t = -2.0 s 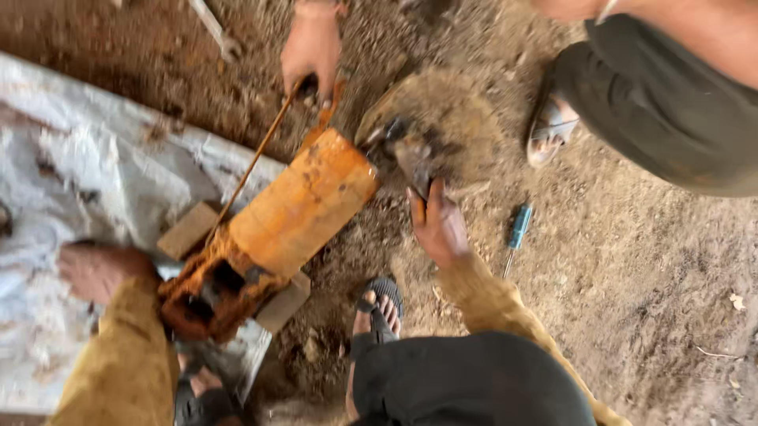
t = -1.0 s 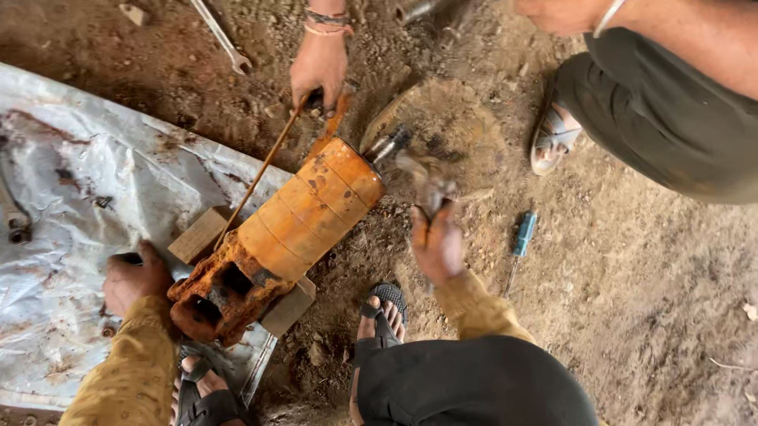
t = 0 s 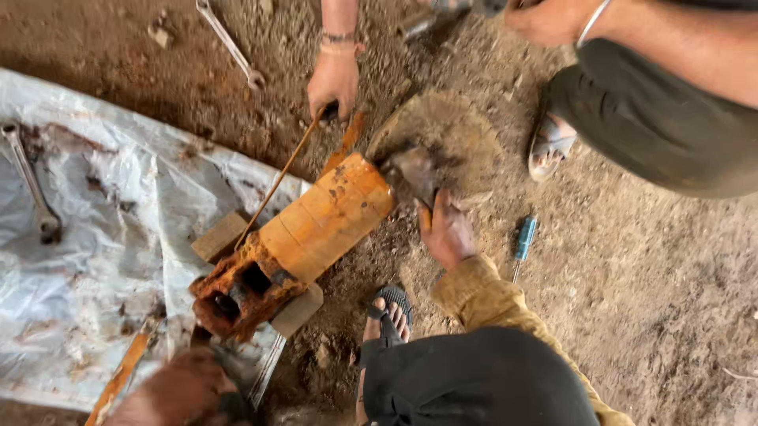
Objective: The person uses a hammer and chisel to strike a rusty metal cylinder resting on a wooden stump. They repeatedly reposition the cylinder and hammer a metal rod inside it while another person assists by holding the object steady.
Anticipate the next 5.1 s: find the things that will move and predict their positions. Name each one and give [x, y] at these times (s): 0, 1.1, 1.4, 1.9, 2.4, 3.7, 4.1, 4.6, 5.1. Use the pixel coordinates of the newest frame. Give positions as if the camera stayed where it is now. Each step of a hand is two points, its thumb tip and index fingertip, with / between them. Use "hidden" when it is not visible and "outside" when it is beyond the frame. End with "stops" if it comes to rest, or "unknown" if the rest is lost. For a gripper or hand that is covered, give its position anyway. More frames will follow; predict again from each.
ball-peen hammer: [419, 178] [428, 252] [446, 272] [446, 272] [438, 263] [461, 245] [461, 245] [440, 257] [441, 262]
blue-handled screwdriver: [522, 248] [522, 248] [520, 259] [515, 235] [356, 56] [356, 192] [421, 108] [435, 154] [373, 114]
rusty orange metal cylinder: [296, 243] [327, 249] [319, 240] stops
dark flat metal chisel bar: [199, 341] hidden hidden [309, 290] [309, 290] hidden hidden hidden hidden
left hand: [220, 379]/[227, 366] [399, 227]/[398, 179] [376, 216]/[368, 186] [405, 191]/[393, 151] [357, 83]/[346, 72] [371, 209]/[362, 195] [400, 178]/[381, 172] [455, 197]/[423, 187] [390, 112]/[362, 110]
right hand: [430, 195]/[442, 186] [427, 271]/[427, 272] [510, 265]/[519, 270] [503, 253]/[500, 253] [445, 272]/[458, 262] [429, 102]/[440, 98] [451, 216]/[473, 207] [431, 282]/[445, 277] [425, 280]/[428, 283]

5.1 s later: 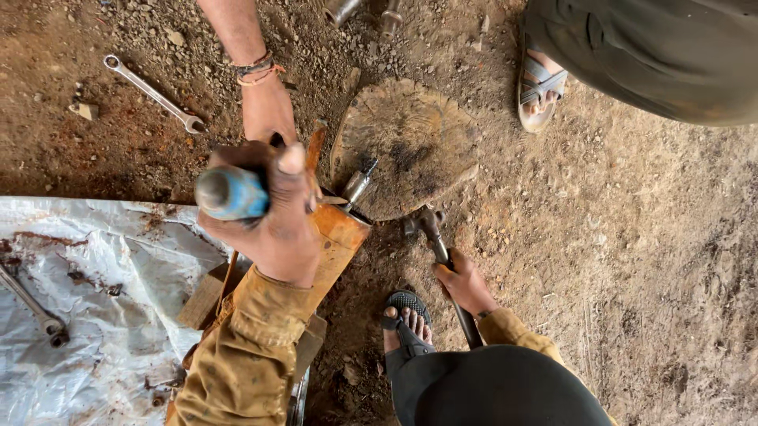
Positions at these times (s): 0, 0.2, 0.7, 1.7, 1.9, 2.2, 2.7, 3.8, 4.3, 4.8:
ball-peen hammer: [442, 254] [450, 261] [584, 245] hidden outside outside hidden [420, 423] [467, 276] [470, 282]
blue-handled screwdriver: [249, 195] [323, 223] [306, 237] [301, 239] [300, 239] hidden hidden hidden [316, 238] [159, 182]
left hand: [295, 158]/[270, 159] [379, 202]/[350, 188] [361, 208]/[335, 211] [330, 212]/[304, 161] [327, 222]/[299, 173] [333, 219]/[306, 169] [342, 213]/[319, 164] [359, 227]/[351, 196] [361, 221]/[349, 212] [114, 142]/[109, 144]
right hand: [436, 268]/[440, 268] [446, 275]/[450, 275] [544, 262]/[543, 231] [483, 362]/[510, 313] [464, 328]/[495, 292] [468, 342]/[502, 294] [465, 385]/[504, 329] [467, 353]/[506, 299] [513, 302]/[542, 273] [475, 295]/[472, 296]

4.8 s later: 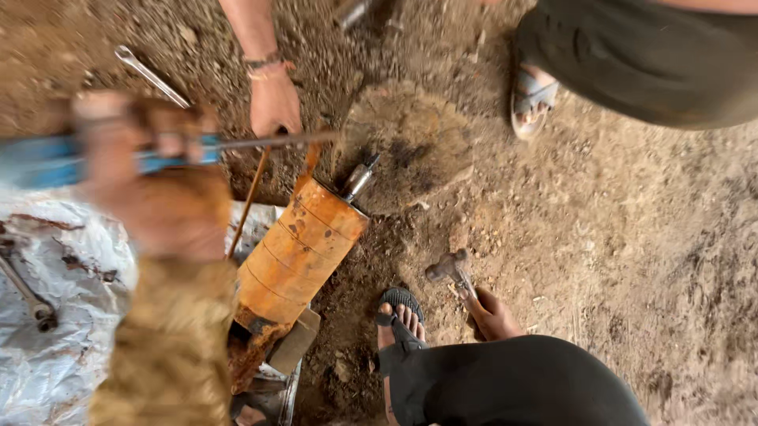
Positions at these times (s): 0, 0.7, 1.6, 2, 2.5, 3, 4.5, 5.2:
ball-peen hammer: [463, 284] [453, 287] [453, 287] [453, 287] [453, 287] [453, 287] [451, 265] [504, 144]
blue-handled screwdriver: [178, 151] [360, 210] [478, 264] [494, 235] [499, 236] [508, 236] [476, 266] [476, 266]
rusty orange metal cylinder: [288, 272] [288, 272] [302, 268] [306, 276] [286, 284] [286, 284] [286, 284] [290, 271]
left hand: [137, 112]/[131, 115] [404, 299]/[395, 321] [362, 199]/[347, 173] [366, 182]/[363, 166] [376, 154]/[362, 162] [325, 192]/[317, 177] [205, 366]/[175, 310] [336, 294]/[288, 231]
right hand: [468, 297]/[465, 299] [445, 273]/[424, 285] [497, 270]/[498, 277] [472, 290]/[490, 268] [472, 281]/[486, 260] [470, 291]/[482, 269] [449, 271]/[450, 279] [505, 197]/[491, 186]

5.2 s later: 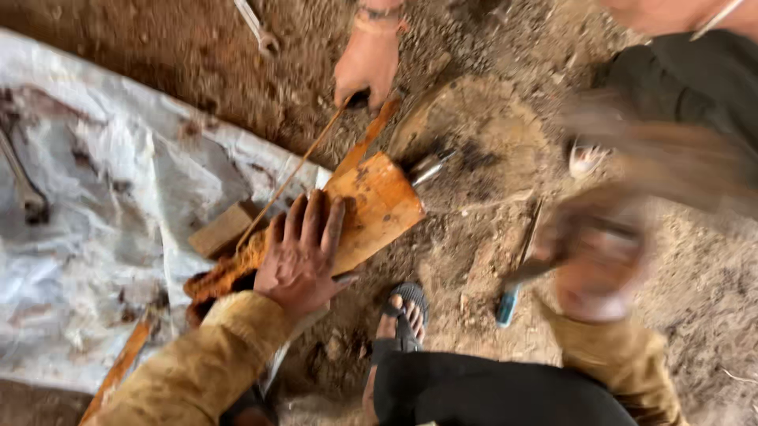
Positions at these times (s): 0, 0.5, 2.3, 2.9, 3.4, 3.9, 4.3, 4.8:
ball-peen hammer: [616, 189] [561, 220] [510, 186] [656, 223] [672, 248] [648, 282] [646, 244] [542, 190]
rusty orange metal cylinder: [317, 239] [319, 238] [304, 252] stops
left hand: [361, 278]/[332, 198] [361, 277]/[334, 199] [248, 322]/[230, 335] [275, 333]/[279, 335] [266, 317]/[268, 335] [266, 319]/[272, 330] [261, 316]/[269, 326] [261, 322]/[264, 335]
right hand: [586, 239]/[570, 222] [547, 246]/[540, 212] [554, 207]/[516, 188] [576, 246]/[569, 218] [589, 251]/[560, 241] [540, 239]/[515, 221] [563, 249]/[543, 227] [513, 205]/[506, 193]

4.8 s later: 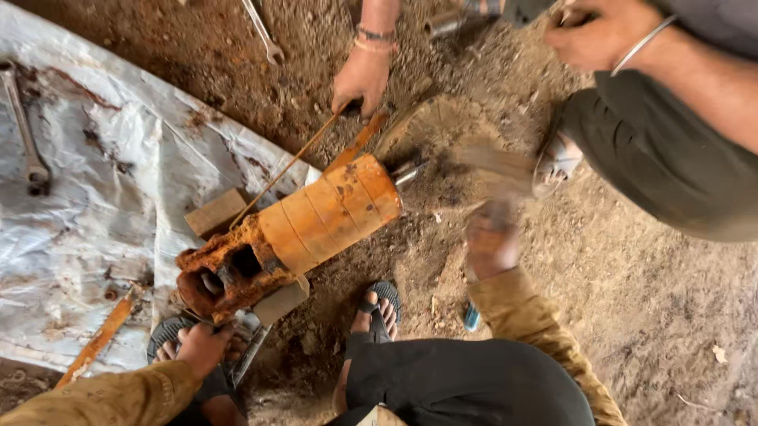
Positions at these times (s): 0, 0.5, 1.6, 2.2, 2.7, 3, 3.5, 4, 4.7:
ball-peen hammer: [500, 189] [429, 201] [588, 253] [437, 200] [431, 199] [614, 260] [622, 253] [581, 235] [447, 199]
dark flat metal chisel bar: hidden hidden [167, 318] [154, 303] [137, 270] [143, 262] [164, 259] [157, 223] [173, 233]
left hand: [242, 314]/[242, 328] [238, 316]/[242, 323] [185, 331]/[181, 333] [143, 292]/[156, 311] [128, 208]/[125, 259] [138, 198]/[131, 243] [165, 180]/[128, 214] [157, 164]/[128, 199] [158, 193]/[143, 215]
right hand: [480, 211]/[476, 202] [451, 215]/[457, 208] [488, 238]/[486, 213] [447, 184]/[454, 170] [466, 175]/[472, 162] [550, 237]/[556, 220] [556, 239]/[559, 226] [482, 225]/[479, 212] [455, 220]/[460, 222]

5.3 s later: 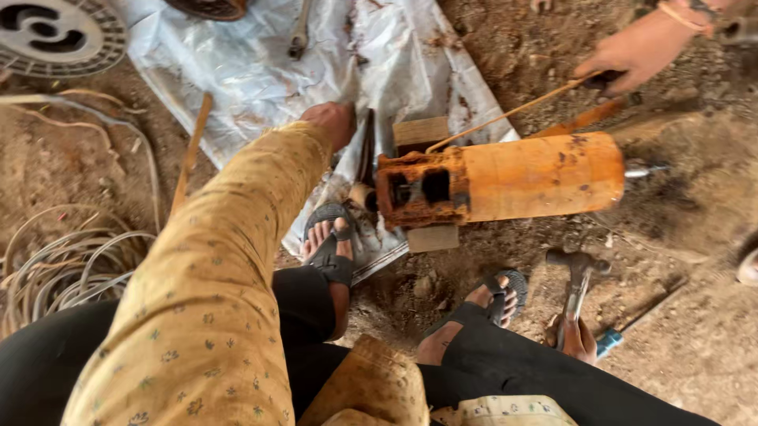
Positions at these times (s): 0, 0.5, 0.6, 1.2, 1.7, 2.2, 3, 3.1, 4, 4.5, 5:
ball-peen hammer: [574, 293] [560, 291] [559, 289] outside [684, 219] [611, 208] [639, 198] [625, 215] [608, 224] [558, 266] [663, 267]
rusty orange metal cylinder: [500, 181] [500, 181] [500, 181] [500, 181] [495, 187] [490, 186] [517, 197] [516, 194] [501, 188] [520, 197] [508, 187]
small metal sleeve: [362, 196] [378, 197] [380, 195] [347, 189] hidden hidden hidden hidden hidden hidden hidden
left hand: [351, 121]/[348, 116] [356, 214]/[380, 171] [368, 215]/[381, 171] [361, 168]/[358, 164] [357, 152]/[345, 184] [353, 142]/[334, 178] [350, 144]/[334, 172] [349, 145]/[332, 174] [336, 157]/[343, 180] [347, 150]/[344, 187] [339, 147]/[323, 171]
right hand: [574, 315]/[559, 323] [558, 303]/[545, 320] [558, 304]/[548, 319] [732, 291]/[726, 290] [645, 246]/[653, 248] [589, 243]/[600, 243] [621, 242]/[631, 237] [609, 238]/[615, 239] [584, 253]/[582, 250] [546, 291]/[529, 295] [630, 304]/[618, 293]

